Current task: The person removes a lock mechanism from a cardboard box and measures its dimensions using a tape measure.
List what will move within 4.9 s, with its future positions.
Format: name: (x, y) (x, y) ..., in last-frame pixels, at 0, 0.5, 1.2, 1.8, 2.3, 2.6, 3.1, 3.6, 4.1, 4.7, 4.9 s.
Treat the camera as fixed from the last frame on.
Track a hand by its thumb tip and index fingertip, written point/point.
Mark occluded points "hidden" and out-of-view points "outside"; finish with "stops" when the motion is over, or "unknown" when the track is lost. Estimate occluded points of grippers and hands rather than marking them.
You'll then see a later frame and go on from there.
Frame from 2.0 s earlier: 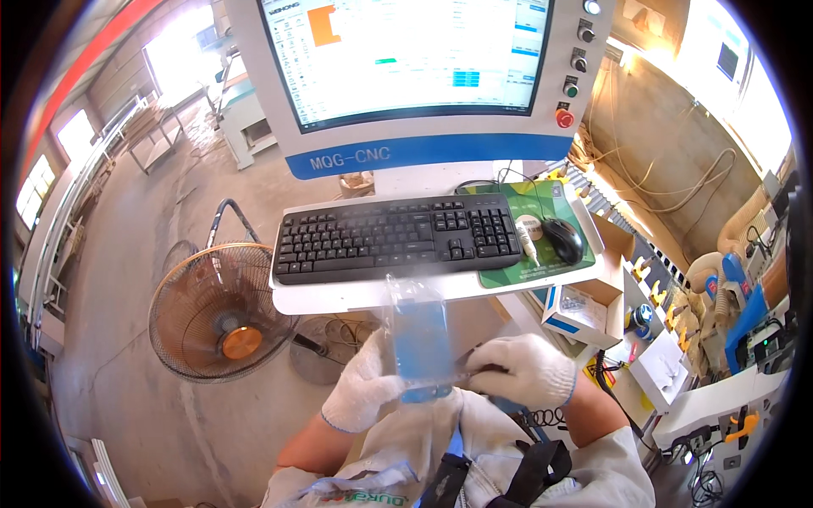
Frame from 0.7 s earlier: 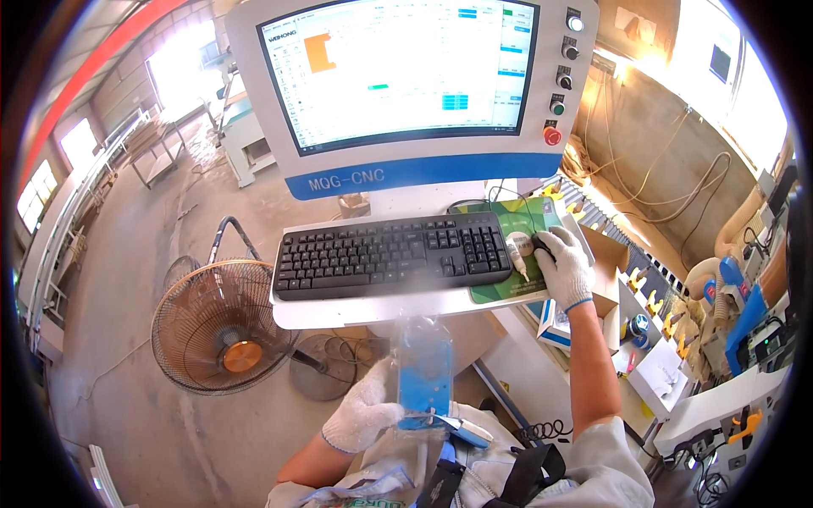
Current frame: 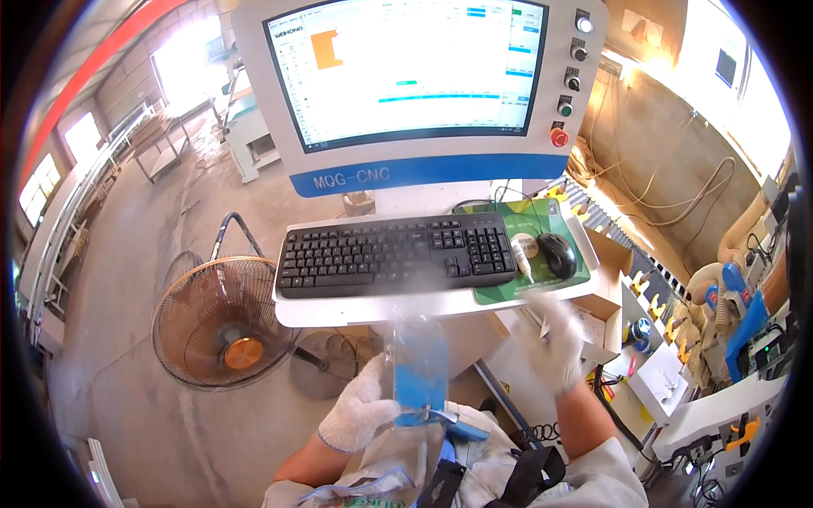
blue lock mechanism in clear plastic bag: (419, 373) (415, 360) (396, 368) (399, 366) (396, 369) (396, 369) (394, 375) (424, 388) (434, 399) stops
tape measure with blue case: (462, 428) (471, 407) (483, 387) (487, 376) (483, 378) (482, 380) (486, 387) (468, 383) (442, 378) stops
left hand: (403, 405)/(420, 351) (400, 396)/(406, 341) (365, 367)/(391, 343) (384, 380)/(390, 343) (379, 379)/(391, 348) (379, 378)/(393, 349) (363, 357)/(394, 338) (405, 357)/(436, 349) (416, 356)/(445, 366) (425, 379)/(446, 364) (421, 375)/(443, 364)
right hand: (513, 338)/(522, 300) (461, 414)/(461, 397) (493, 393)/(488, 389) (499, 381)/(494, 377) (494, 383)/(489, 379) (493, 386)/(489, 380) (500, 382)/(497, 378) (485, 378)/(486, 373) (471, 360)/(472, 357) stops

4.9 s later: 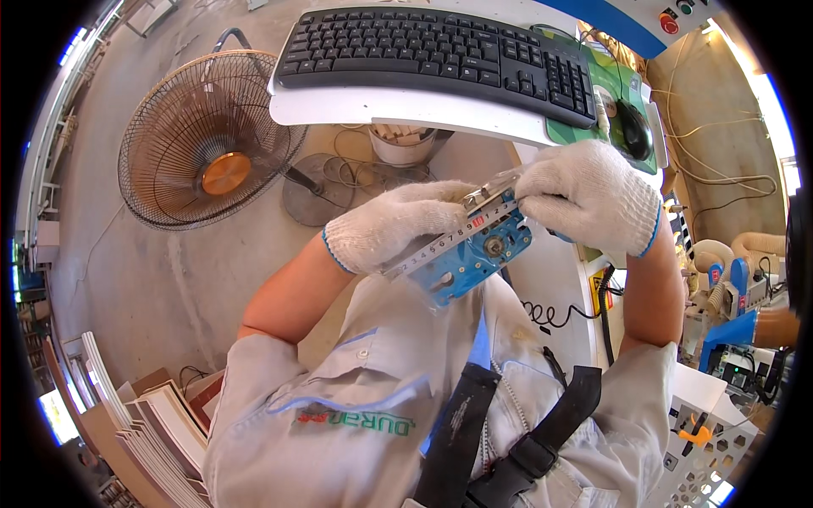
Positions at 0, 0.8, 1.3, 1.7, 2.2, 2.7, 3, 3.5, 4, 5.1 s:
blue lock mechanism in clear plastic bag: (470, 251) (470, 249) (471, 252) (471, 252) (469, 251) (459, 242) (459, 242) (456, 243) (452, 244) (446, 250)
left hand: (466, 210)/(485, 201) (469, 213)/(488, 203) (472, 211)/(490, 201) (471, 215)/(489, 199) (472, 210)/(490, 200) (463, 206)/(487, 203) (463, 228)/(483, 212) (461, 208)/(484, 216) (460, 208)/(479, 213) (454, 215)/(471, 219)
right hand: (537, 202)/(538, 201) (536, 203)/(535, 199) (538, 211)/(533, 206) (538, 206)/(533, 199) (536, 207)/(531, 200) (535, 210)/(528, 205) (535, 224)/(529, 219) (521, 221)/(516, 218) (516, 221)/(514, 218) (510, 223)/(510, 223)

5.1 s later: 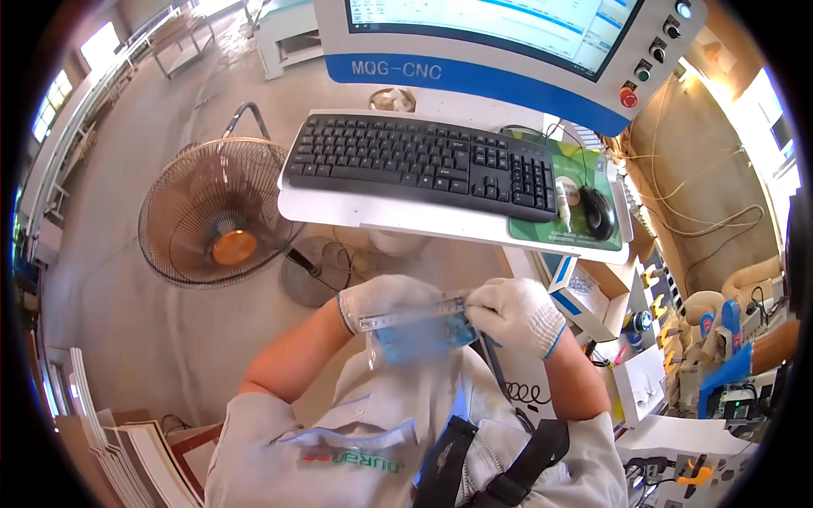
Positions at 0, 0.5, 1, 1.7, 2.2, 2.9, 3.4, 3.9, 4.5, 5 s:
blue lock mechanism in clear plastic bag: (423, 334) (410, 350) (414, 340) (468, 364) (464, 361) (421, 341) (458, 288) (456, 243) stops
tape measure with blue case: (448, 307) (441, 330) (456, 332) (519, 389) (511, 387) (471, 355) (482, 321) (483, 324) (484, 307) (489, 305)
left hand: (431, 304)/(447, 307) (388, 309)/(449, 319) (352, 300)/(418, 310) (427, 321)/(468, 330) (422, 323)/(458, 325) (393, 334)/(423, 318) (421, 333)/(421, 248) (430, 303)/(408, 226) (411, 299)/(416, 237) (422, 298)/(429, 251)
right hand: (477, 311)/(479, 310) (468, 336)/(464, 328) (472, 346)/(468, 337) (518, 368)/(511, 361) (508, 366)/(502, 359) (467, 329)/(464, 326) (503, 343)/(500, 339) (518, 351)/(518, 344) (521, 334)/(523, 329) (524, 331)/(525, 326)

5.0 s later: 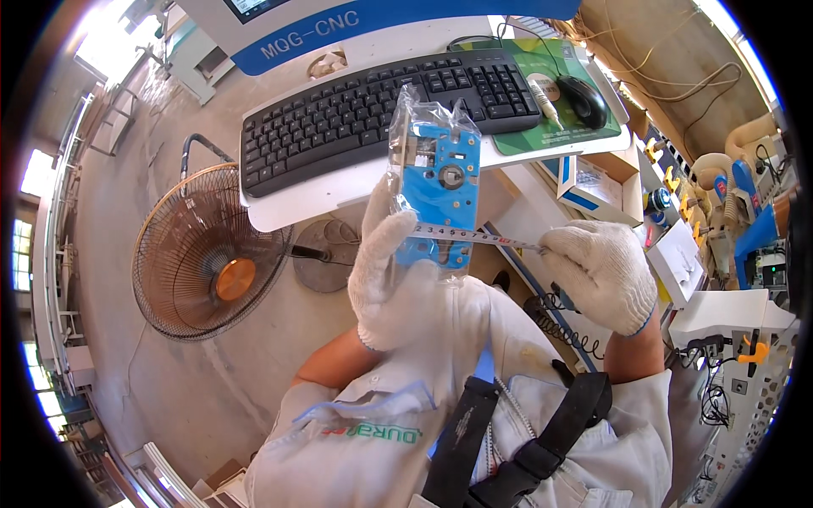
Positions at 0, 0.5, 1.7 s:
blue lock mechanism in clear plastic bag: (438, 193) (459, 211) (463, 314)
tape measure with blue case: (504, 241) (531, 241) (492, 287)
left hand: (431, 261)/(415, 216) (427, 271)/(413, 192) (399, 312)/(457, 287)
right hand: (551, 257)/(550, 251) (576, 256)/(566, 247) (536, 286)/(531, 280)

